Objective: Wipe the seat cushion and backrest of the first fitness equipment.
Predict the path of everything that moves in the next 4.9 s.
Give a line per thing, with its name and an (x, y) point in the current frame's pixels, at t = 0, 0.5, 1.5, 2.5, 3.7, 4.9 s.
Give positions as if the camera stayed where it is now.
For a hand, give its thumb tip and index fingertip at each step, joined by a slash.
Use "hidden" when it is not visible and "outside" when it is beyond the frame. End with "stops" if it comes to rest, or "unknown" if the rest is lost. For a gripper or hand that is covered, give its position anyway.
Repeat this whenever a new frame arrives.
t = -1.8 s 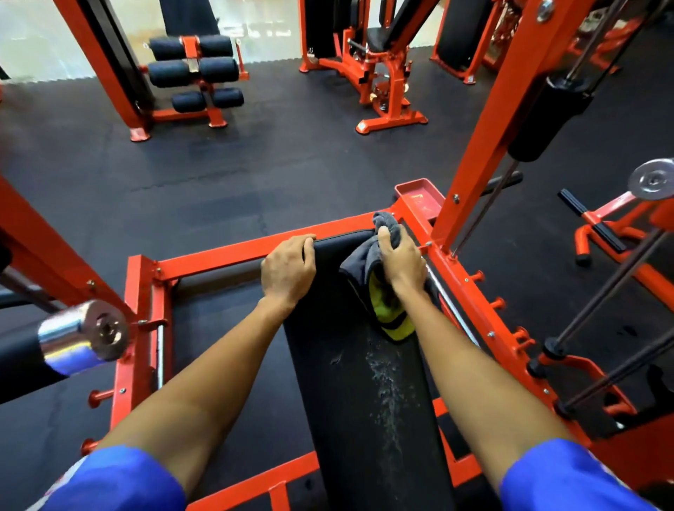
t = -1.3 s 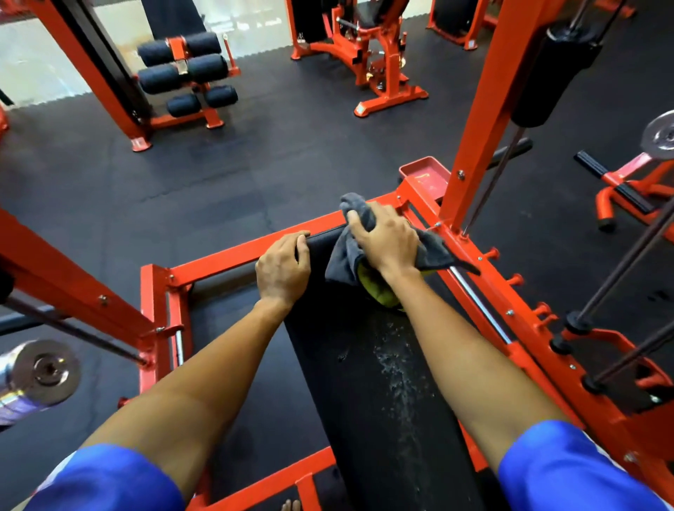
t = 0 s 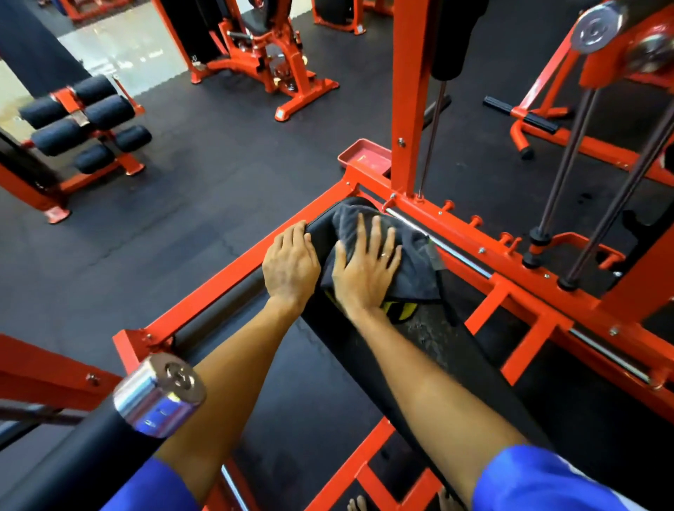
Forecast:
gray and yellow-green cloth: (381, 260) (397, 272) (382, 344) (445, 320) (454, 359) (427, 402)
left hand: (303, 237)/(298, 229) (312, 245)/(308, 218) (327, 256)/(332, 227) (375, 281)/(379, 246) (378, 305)/(391, 284) (384, 306)/(402, 281)
right hand: (341, 249)/(363, 227) (379, 246)/(403, 237) (337, 349)/(340, 312) (427, 286)/(440, 281) (429, 327)/(451, 312) (366, 390)/(403, 353)

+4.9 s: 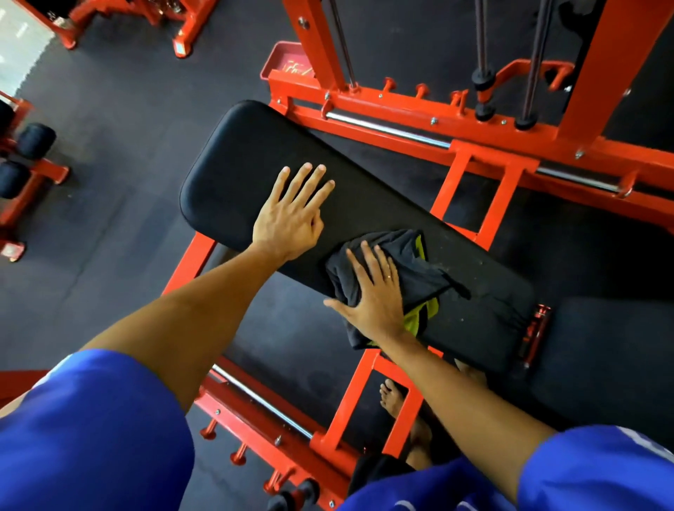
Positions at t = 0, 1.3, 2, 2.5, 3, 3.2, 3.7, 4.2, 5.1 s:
gray and yellow-green cloth: (388, 284) (429, 298) (440, 239) (433, 228) (443, 269) (461, 309) (458, 327) (460, 340) (465, 305)
left hand: (316, 211)/(326, 179) (376, 222)/(386, 189) (390, 221)/(394, 190) (390, 221)/(394, 190) (390, 222)/(394, 191) (389, 228)/(397, 198) (411, 259)/(428, 233) (433, 259)/(443, 231) (435, 257)/(446, 230)
right hand: (328, 296)/(353, 250) (391, 274)/(412, 255) (412, 203)/(422, 206) (410, 194)/(420, 202) (405, 249)/(428, 235) (432, 288)/(454, 275) (428, 318)/(450, 303) (435, 329)/(456, 315) (439, 277)/(464, 269)

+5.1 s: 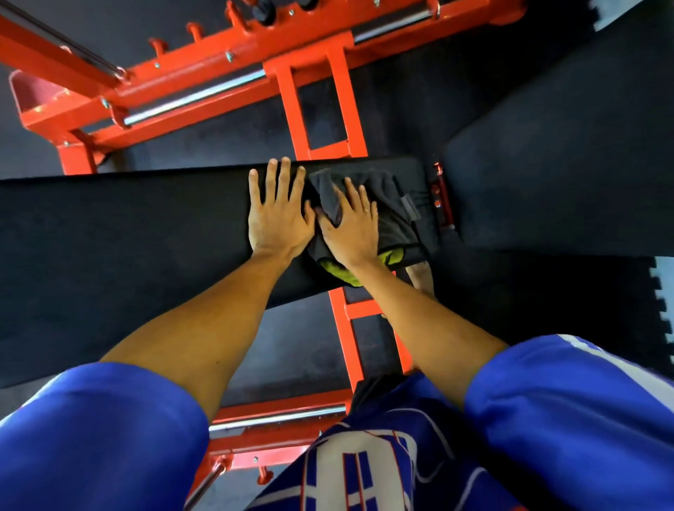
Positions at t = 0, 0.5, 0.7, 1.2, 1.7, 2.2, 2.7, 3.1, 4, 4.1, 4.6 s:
gray and yellow-green cloth: (363, 223) (361, 196) (385, 183) (384, 173) (404, 197) (406, 201) (394, 182) (400, 187) (409, 224) (410, 233) (413, 239)
left hand: (304, 202)/(294, 168) (304, 201)/(294, 169) (305, 200)/(294, 168) (305, 200)/(293, 167) (333, 201)/(315, 165) (349, 196)/(335, 159) (349, 197)/(335, 161) (348, 194)/(340, 162) (369, 208)/(366, 175) stops
right hand: (322, 217)/(340, 191) (322, 188)/(334, 165) (364, 164)/(376, 159) (363, 155)/(378, 154) (395, 178)/(415, 171) (392, 185)/(409, 171) (370, 159)/(385, 157) (381, 171)/(398, 163) (391, 216)/(410, 199) (394, 222)/(412, 202) (403, 215)/(424, 201)

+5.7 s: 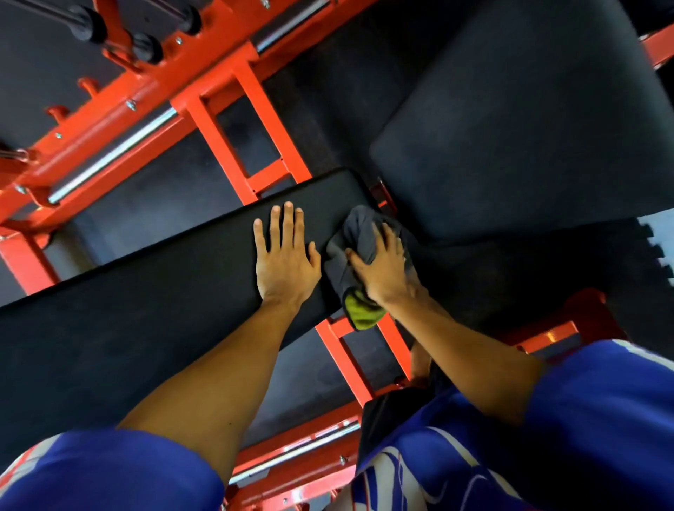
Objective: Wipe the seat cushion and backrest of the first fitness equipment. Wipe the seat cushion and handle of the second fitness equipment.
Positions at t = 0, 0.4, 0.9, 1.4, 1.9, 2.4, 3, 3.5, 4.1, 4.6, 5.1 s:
gray and yellow-green cloth: (362, 263) (374, 254) (387, 260) (366, 266) (366, 269) (389, 280) (568, 186) outside outside outside outside
left hand: (307, 244)/(291, 210) (306, 243)/(290, 210) (306, 243)/(290, 210) (306, 243)/(289, 210) (306, 245)/(291, 213) (360, 239)/(351, 239) (556, 149)/(533, 146) outside outside unknown
right hand: (348, 249)/(375, 228) (381, 240)/(393, 250) (389, 245)/(388, 254) (374, 247)/(384, 252) (369, 256)/(396, 258) (377, 258)/(409, 244) (568, 167)/(619, 111) outside outside outside outside

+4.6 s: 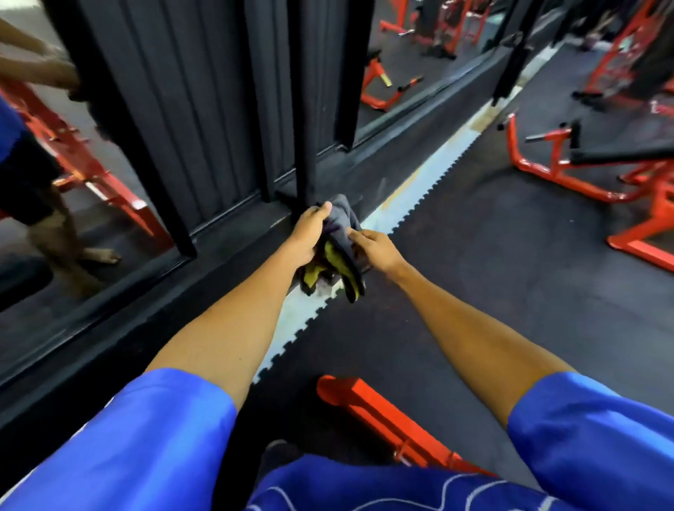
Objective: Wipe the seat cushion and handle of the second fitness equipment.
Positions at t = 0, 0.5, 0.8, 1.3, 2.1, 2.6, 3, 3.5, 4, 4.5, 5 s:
gray and yellow-green cloth: (335, 248) (376, 214) (395, 203) (455, 186) (558, 139) outside outside outside outside outside outside
left hand: (330, 204)/(336, 215) (386, 189)/(385, 180) (413, 189)/(432, 174) (481, 152)/(478, 144) (580, 103)/(605, 98) outside outside outside outside outside outside
right hand: (345, 233)/(351, 251) (388, 199)/(388, 204) (425, 185)/(422, 188) (485, 156)/(487, 158) (615, 124)/(640, 109) outside outside outside outside outside unknown

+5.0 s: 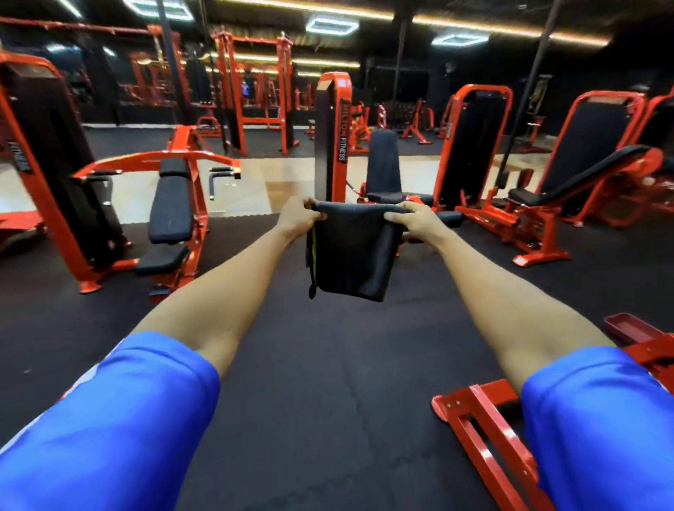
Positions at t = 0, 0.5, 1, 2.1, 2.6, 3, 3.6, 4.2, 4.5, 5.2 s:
gray and yellow-green cloth: (354, 249) (403, 207) (438, 187) (507, 168) (548, 173) (583, 176) (639, 177) outside outside outside
left hand: (324, 217)/(323, 212) (386, 183)/(385, 177) (428, 165)/(428, 160) (503, 154)/(505, 150) (544, 161)/(545, 156) (580, 166)/(581, 162) (637, 168)/(638, 165) outside outside outside
right hand: (385, 217)/(386, 214) (432, 189)/(436, 187) (463, 174)/(468, 173) (529, 159)/(533, 159) (571, 164)/(573, 164) (597, 172)/(607, 167) (655, 171)/(664, 168) outside outside outside

